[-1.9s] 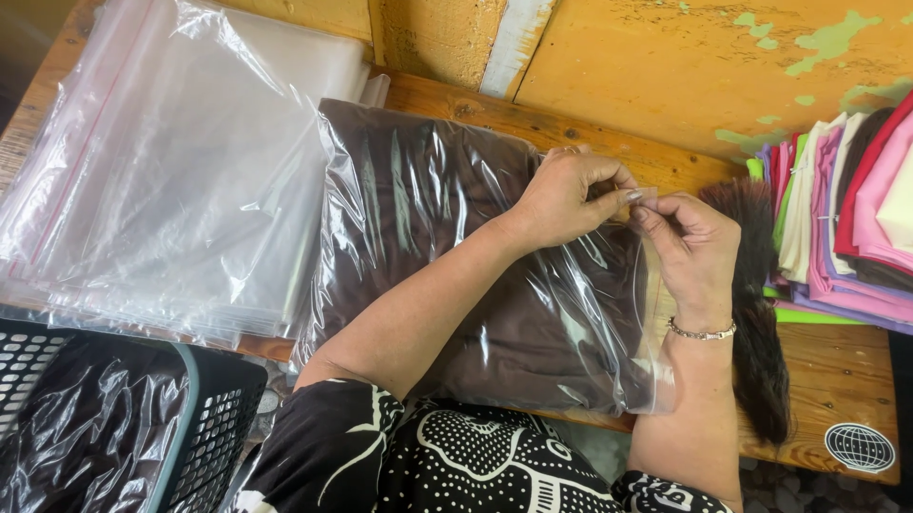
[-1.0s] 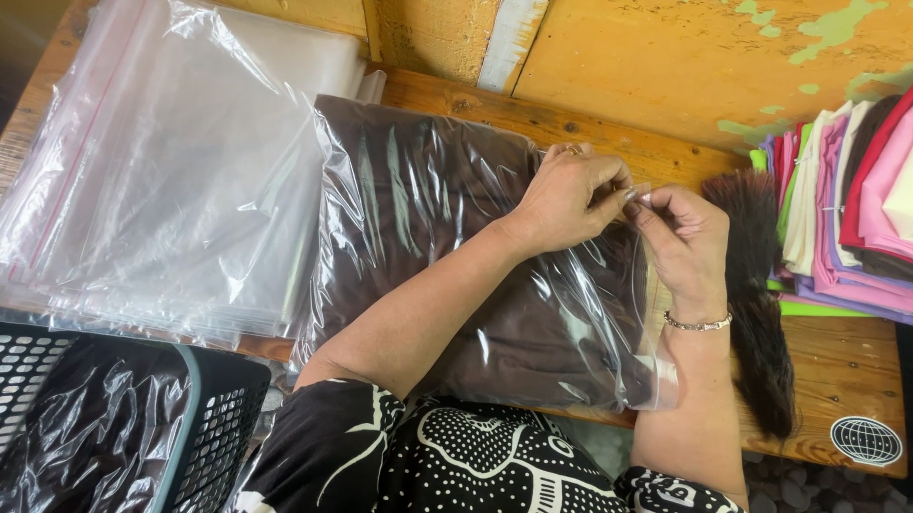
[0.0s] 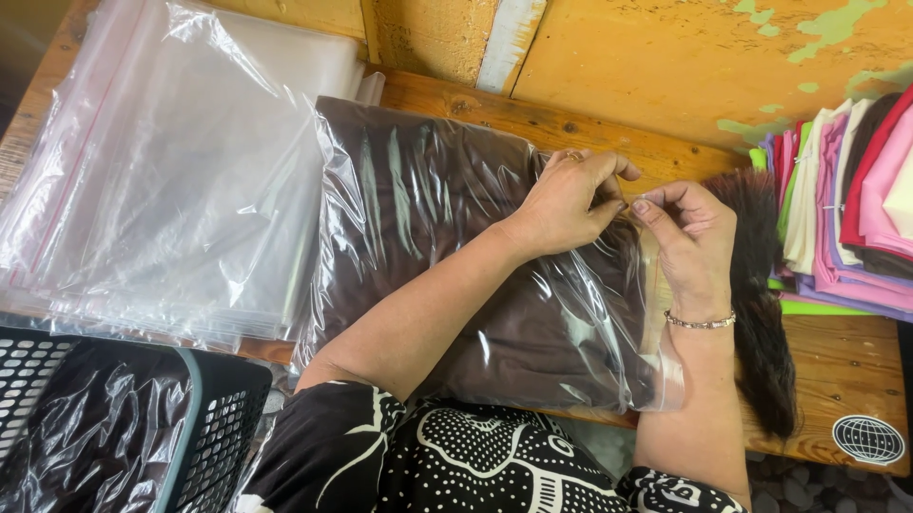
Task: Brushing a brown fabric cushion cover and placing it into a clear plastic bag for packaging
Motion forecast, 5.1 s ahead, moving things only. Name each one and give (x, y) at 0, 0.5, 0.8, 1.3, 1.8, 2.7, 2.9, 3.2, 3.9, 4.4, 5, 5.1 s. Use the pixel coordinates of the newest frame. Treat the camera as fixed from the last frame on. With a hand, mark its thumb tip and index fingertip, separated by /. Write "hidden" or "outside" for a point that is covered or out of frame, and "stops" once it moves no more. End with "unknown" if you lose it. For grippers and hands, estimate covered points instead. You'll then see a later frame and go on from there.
clear plastic bag with brown cushion cover: (482, 262) (483, 261) (484, 262) (483, 262) (484, 262) (481, 260) (481, 259) (482, 259) (482, 258) (480, 248) (493, 244) (494, 245)
left hand: (620, 210)/(633, 182) (620, 213)/(633, 184) (623, 210)/(627, 200) (630, 191)/(633, 191) (629, 196)/(627, 193) (626, 175)/(625, 177) (632, 175)/(614, 185) (632, 190)/(596, 199) (632, 182)/(604, 191) (643, 245)/(643, 195) (642, 246)/(647, 175) (616, 270)/(618, 192)
right hand: (634, 198)/(645, 194) (635, 197)/(641, 193) (633, 201)/(644, 189) (633, 201)/(641, 201) (636, 205)/(646, 204) (636, 205)/(644, 205) (640, 206)/(649, 204) (639, 206)/(647, 208) (642, 219)/(650, 223) (643, 198)/(640, 196) (655, 196)/(659, 198) (653, 211)/(655, 215)

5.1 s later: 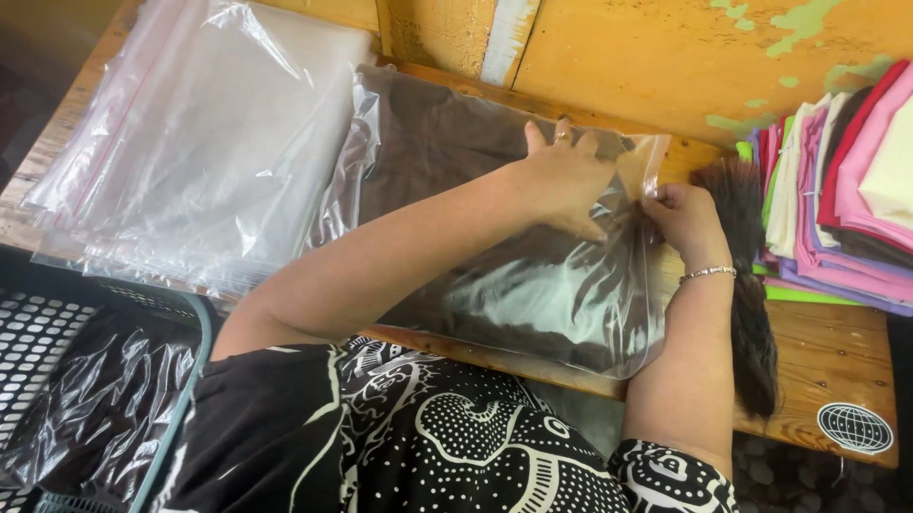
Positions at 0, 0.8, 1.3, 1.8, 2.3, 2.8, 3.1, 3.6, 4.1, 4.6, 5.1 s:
clear plastic bag with brown cushion cover: (492, 228) (493, 251) (553, 135) (531, 210) (530, 195) (516, 208) (518, 214) (526, 203) (569, 179) (556, 174) (565, 189)
left hand: (601, 243)/(606, 172) (519, 371)/(524, 300) (458, 213)/(471, 217) (507, 288)/(508, 221) (504, 261)/(511, 199) (505, 322)/(510, 252) (490, 351)/(504, 266) (479, 365)/(501, 272) (502, 315)/(531, 238) (487, 320)/(532, 235) (464, 314)/(506, 265)
right hand: (646, 202)/(649, 207) (535, 196)/(577, 121) (678, 201)/(685, 193) (544, 276)/(597, 211) (524, 255)/(564, 202) (498, 355)/(507, 297) (576, 291)/(584, 246) (601, 168)/(622, 147) (654, 175)/(713, 155) (510, 317)/(533, 267) (516, 327)/(537, 270)

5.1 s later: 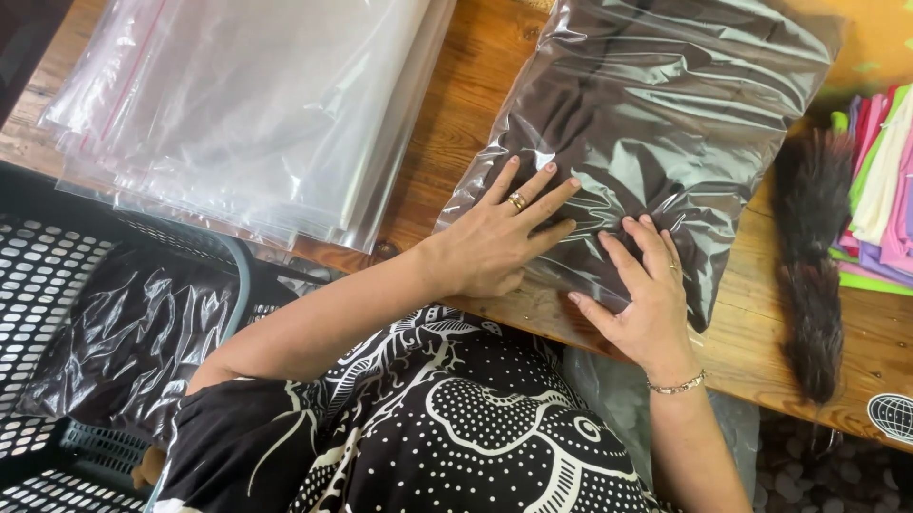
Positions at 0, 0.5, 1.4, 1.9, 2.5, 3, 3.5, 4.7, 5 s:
left hand: (516, 275)/(570, 226) (554, 252)/(589, 213) (565, 220)/(546, 224) (542, 240)/(526, 243) (527, 261)/(521, 261) (517, 261)/(515, 263) stops
right hand: (570, 293)/(603, 234) (602, 259)/(619, 229) (600, 291)/(618, 284) (587, 292)/(590, 292) stops

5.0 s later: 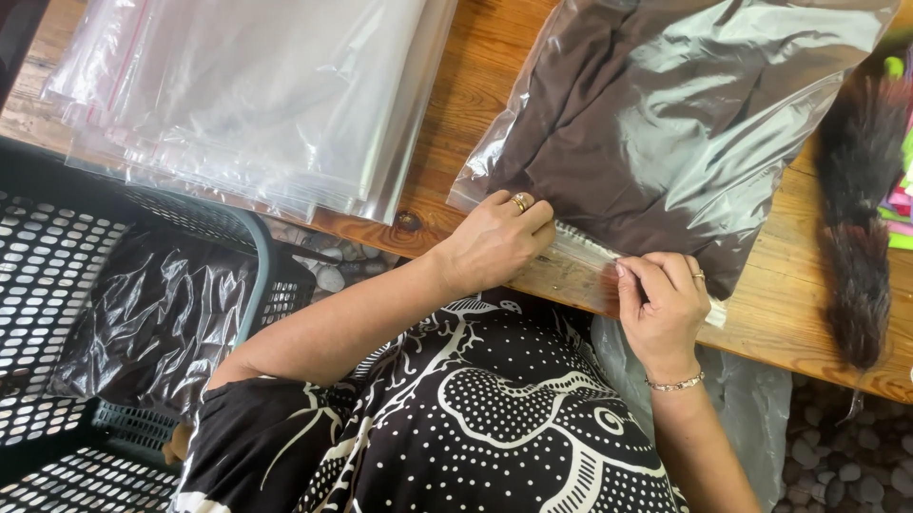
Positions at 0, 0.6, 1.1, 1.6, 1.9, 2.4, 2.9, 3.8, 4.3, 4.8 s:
clear plastic bag with brown cushion cover: (675, 111) (672, 111) (674, 117) (670, 114) (720, 56) (695, 81) (690, 77) (691, 84) (693, 76) (697, 77)
left hand: (540, 231)/(538, 233) (543, 232)/(543, 235) (571, 259)/(567, 258) (559, 257)/(554, 267) (566, 256)/(565, 256) (567, 242)/(567, 244) (567, 235)/(580, 234) (712, 183)/(698, 137) (682, 28)/outside (686, 52)/outside
right hand: (626, 261)/(623, 263) (619, 272)/(618, 272) (608, 276)/(617, 270) (777, 58)/(785, 68) (890, 37)/outside (624, 123)/(691, 36) (597, 119)/(646, 61) (611, 123)/(635, 62) (601, 125)/(646, 62) (717, 93)/(754, 40)

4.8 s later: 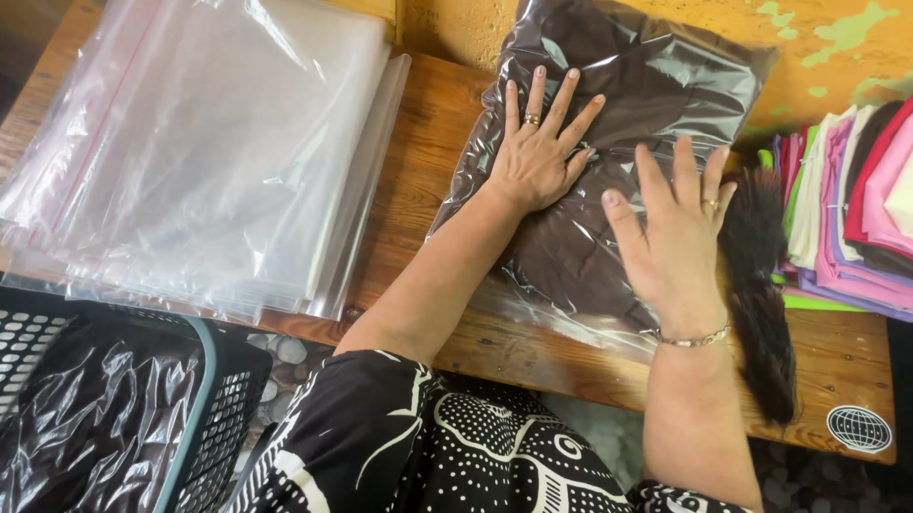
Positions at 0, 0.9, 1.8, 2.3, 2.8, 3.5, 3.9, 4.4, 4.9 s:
clear plastic bag with brown cushion cover: (606, 171) (592, 167) (588, 178) (586, 178) (596, 186) (593, 177) (591, 176) (583, 182) (579, 181)
left hand: (594, 152)/(601, 96) (586, 140)/(582, 97) (572, 218)/(568, 161) (587, 237)/(588, 181) (591, 236)/(593, 177) (568, 218)/(568, 206) (536, 329)/(529, 312) (547, 332)/(550, 305) (561, 337)/(575, 314)
right hand: (614, 196)/(640, 150) (601, 131)/(646, 99) (603, 130)/(650, 100) (601, 131)/(650, 99) (616, 165)/(658, 126) (568, 275)/(608, 223) (570, 275)/(611, 223) (570, 277)/(609, 223) (587, 276)/(613, 223)

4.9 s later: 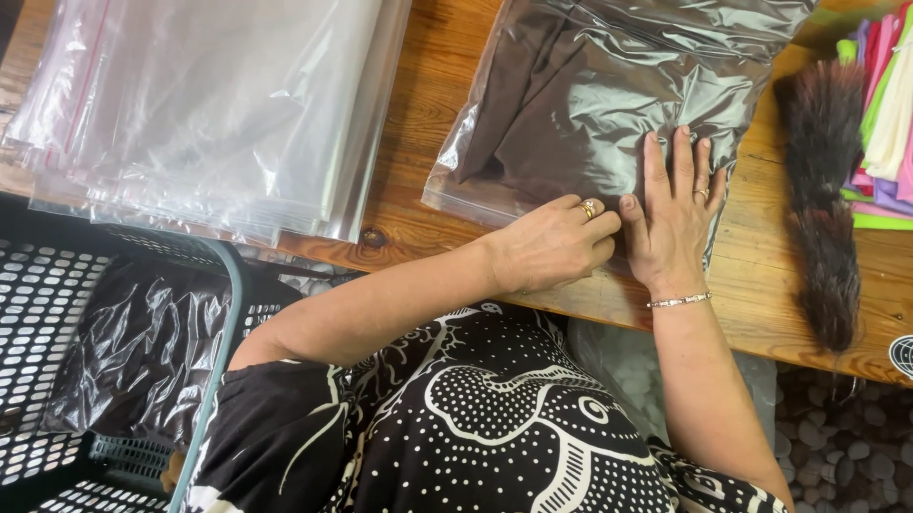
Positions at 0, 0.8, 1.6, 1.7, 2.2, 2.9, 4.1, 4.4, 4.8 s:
left hand: (588, 267)/(603, 242) (603, 235)/(595, 243) (635, 257)/(624, 266) (637, 258)/(628, 267) (613, 247)/(608, 254) (606, 245)/(599, 252) (609, 258)/(604, 265) (609, 260)/(606, 267) (604, 264)/(601, 270)
right hand: (619, 196)/(651, 136) (614, 200)/(648, 136) (686, 194)/(672, 137) (681, 195)/(671, 136) (672, 195)/(667, 138) (655, 197)/(664, 139) (634, 201)/(659, 142) stops

